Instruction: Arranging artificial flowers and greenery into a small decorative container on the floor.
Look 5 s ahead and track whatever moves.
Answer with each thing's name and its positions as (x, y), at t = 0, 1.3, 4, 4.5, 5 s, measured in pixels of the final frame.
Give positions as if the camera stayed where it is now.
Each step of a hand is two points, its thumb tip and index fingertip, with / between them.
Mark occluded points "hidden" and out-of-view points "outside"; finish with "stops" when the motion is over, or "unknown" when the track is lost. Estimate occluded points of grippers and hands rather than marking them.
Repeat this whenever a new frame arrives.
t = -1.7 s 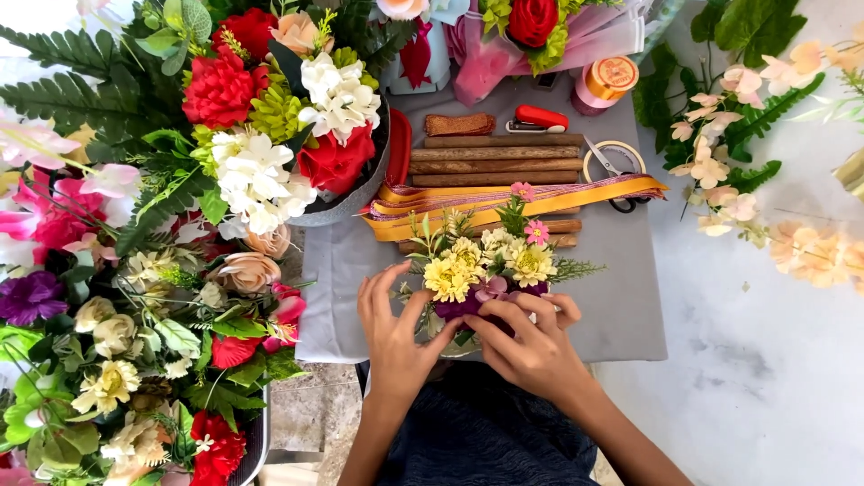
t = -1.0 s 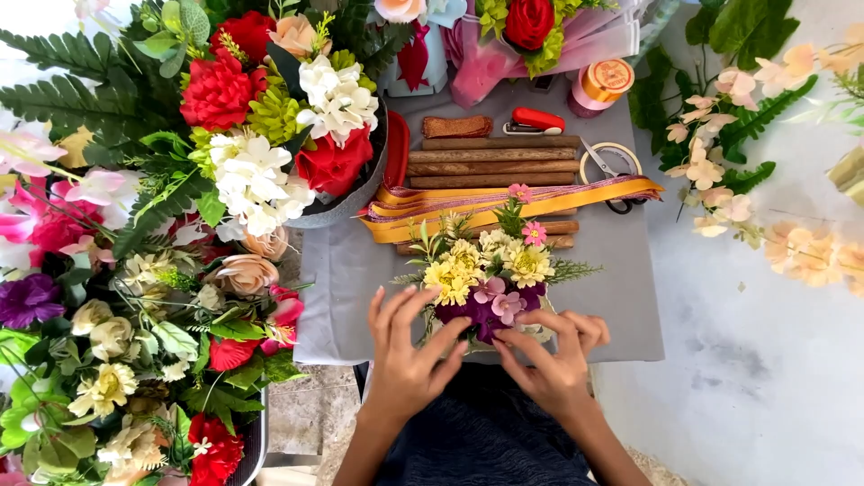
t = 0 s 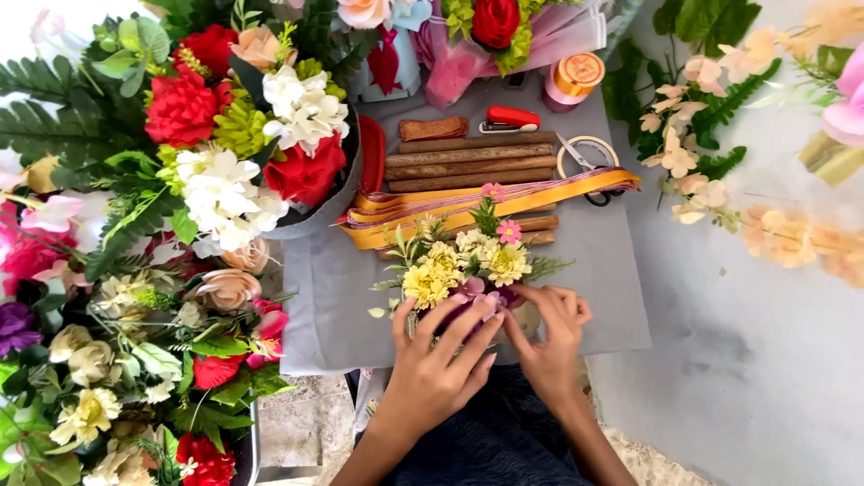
small cream container with yellow and purple flowers: (470, 286) (473, 289) (433, 274) stops
sprig with dark green leaves and small peach buds: hidden hidden hidden outside (233, 439)
left hand: (489, 352)/(499, 312) (436, 358)/(403, 285) outside outside (227, 387)/(245, 391)
right hand: (500, 314)/(508, 288) (533, 307)/(535, 300) unknown

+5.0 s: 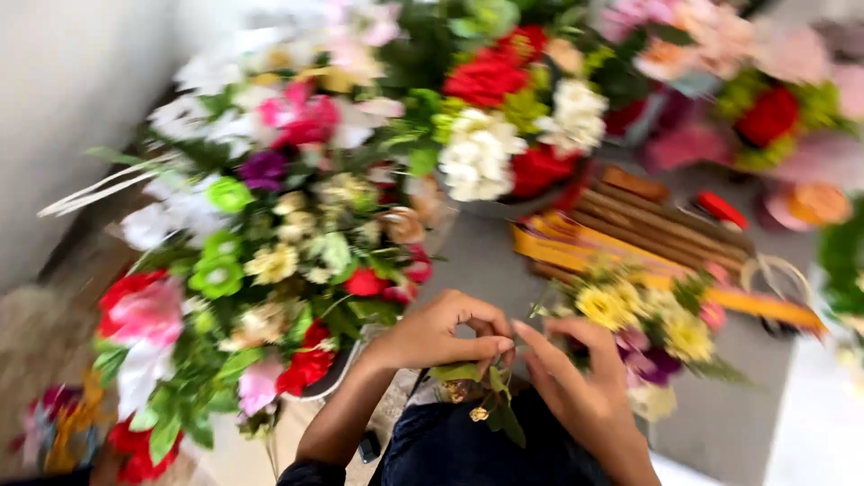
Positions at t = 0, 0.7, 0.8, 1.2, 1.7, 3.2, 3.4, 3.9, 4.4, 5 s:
sprig with dark green leaves and small peach buds: (479, 389) (548, 406) (552, 403) (552, 398) (521, 382) outside outside outside outside outside
left hand: (502, 347)/(503, 358) (568, 397)/(566, 402) (565, 389)/(571, 383) (540, 415)/(554, 391) (522, 392)/(515, 368) outside/(769, 467) outside (680, 484)/(701, 473) (692, 453)/(697, 456) (714, 471)/(699, 466)
right hand: (529, 361)/(528, 334) (560, 405)/(568, 397) (555, 409)/(565, 402) (544, 401)/(539, 410) (519, 395)/(522, 393) outside outside outside (672, 472)/(681, 463) (689, 478)/(702, 473)

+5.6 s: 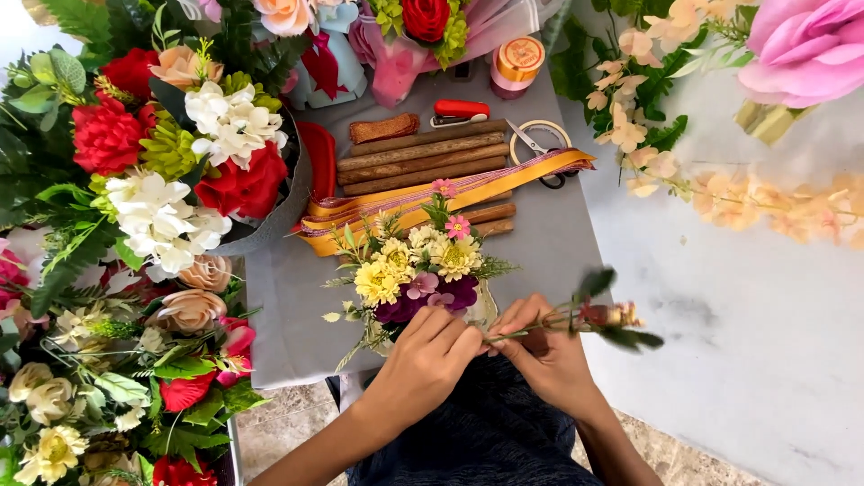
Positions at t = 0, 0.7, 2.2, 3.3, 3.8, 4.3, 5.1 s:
sprig with dark green leaves and small peach buds: (591, 316) (581, 332) (525, 300) (401, 275) (411, 292) (401, 268) (380, 256)
left hand: (484, 343)/(472, 343) (471, 374)/(463, 366) (461, 339)/(461, 328) (450, 309)/(455, 305) (456, 295)/(461, 294) (432, 280)/(439, 272) (420, 277)/(430, 266)
right hand: (494, 344)/(504, 337) (488, 377)/(480, 357) (468, 340)/(464, 327) (471, 365)/(458, 327) (466, 348)/(482, 324) (437, 327)/(466, 316) (426, 317)/(445, 307)

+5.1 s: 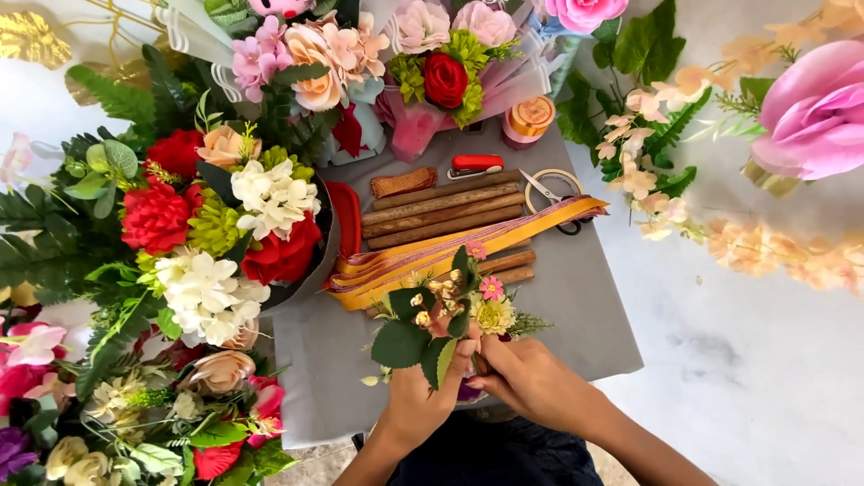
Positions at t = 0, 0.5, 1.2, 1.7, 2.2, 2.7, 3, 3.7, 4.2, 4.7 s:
small cream container with yellow and purple flowers: (451, 329) (451, 329) (451, 329) (451, 329) (451, 329) (451, 329) (451, 329) (451, 329) (451, 329) (472, 340)
sprig with dark green leaves and small peach buds: (427, 324) (458, 305) (457, 303) (465, 305) (522, 333) (567, 340) (572, 347) (609, 379) (557, 332) (526, 377)
left hand: (469, 346)/(477, 334) (466, 352)/(468, 352) (470, 354)/(469, 370) (479, 355)/(486, 360) (490, 384)/(490, 374) (500, 391)/(509, 407) (498, 393)/(500, 386) (507, 392)/(503, 373) (487, 349)/(456, 295) (486, 368)/(463, 308)
right hand: (473, 382)/(492, 372) (474, 393)/(492, 387) (474, 396)/(500, 403) (484, 398)/(515, 407) (494, 395)/(496, 366) (527, 364)/(521, 357) (514, 374)/(515, 364) (550, 382)/(543, 371) (541, 343)/(544, 348) (527, 368)/(518, 351)

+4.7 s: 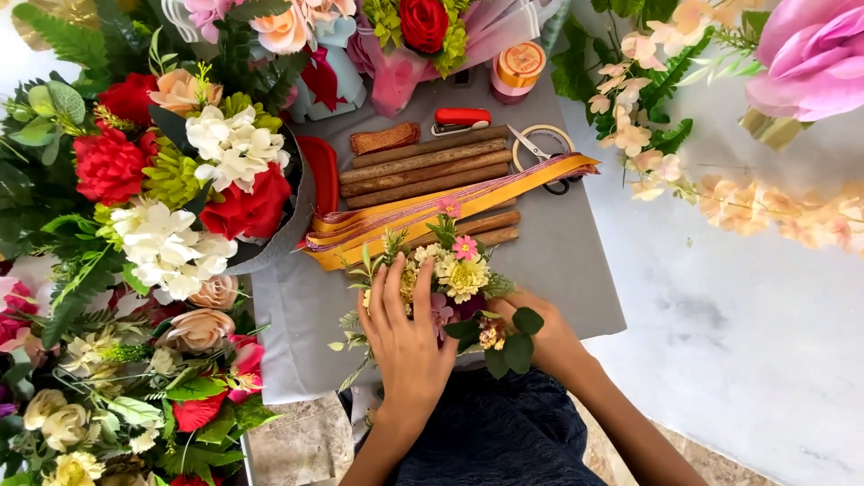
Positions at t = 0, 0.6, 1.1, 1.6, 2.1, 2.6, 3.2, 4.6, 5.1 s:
small cream container with yellow and purple flowers: (435, 294) (434, 298) (431, 301) (429, 306) (430, 309) (431, 310) (430, 313) (427, 308) (421, 299)
sprig with dark green leaves and small peach buds: (494, 333) (500, 305) (505, 308) (497, 306) (498, 298) (505, 302) (493, 302) (489, 299) (499, 301)
left hand: (454, 324)/(429, 262) (435, 340)/(387, 298) (396, 411)/(363, 290) (392, 373)/(387, 323) (387, 379)/(385, 337) (399, 379)/(387, 327) (402, 380)/(391, 326) (422, 378)/(363, 303) (374, 396)/(332, 299)
right hand: (496, 325)/(488, 308) (504, 314)/(505, 301) (499, 313)/(497, 294) (490, 318)/(484, 291) (495, 316)/(487, 300) (489, 324)/(498, 298) (486, 312)/(485, 301) (488, 316)/(486, 297) (489, 331)/(493, 296)

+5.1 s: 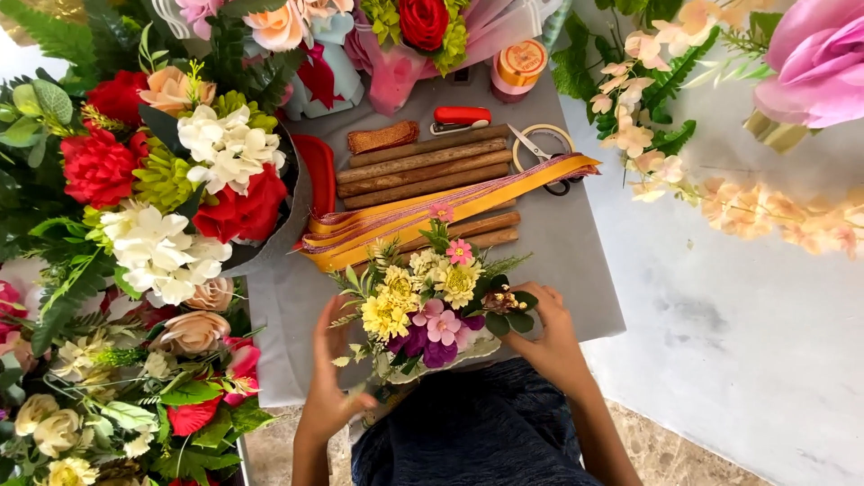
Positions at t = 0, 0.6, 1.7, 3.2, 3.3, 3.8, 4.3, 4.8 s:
small cream container with yellow and purple flowers: (427, 311) (427, 311) (427, 311) (427, 311) (427, 311) (427, 311) (427, 311) (419, 292)
sprig with dark green leaves and small peach buds: (505, 305) (501, 291) (508, 295) (485, 288) stops
left hand: (378, 402)/(334, 301) (462, 316)/(463, 302) (467, 339)/(462, 328) (467, 325)/(457, 318) (467, 326)/(455, 318) (467, 320)/(454, 315) (463, 308)/(452, 308) (457, 291)/(450, 297)
right hand: (494, 335)/(499, 299) (489, 302)/(490, 286) (521, 307)/(520, 288) (490, 312)/(490, 301) (487, 312)/(486, 303) (482, 311)/(480, 303) (480, 308)/(476, 302) (476, 288)/(471, 285)

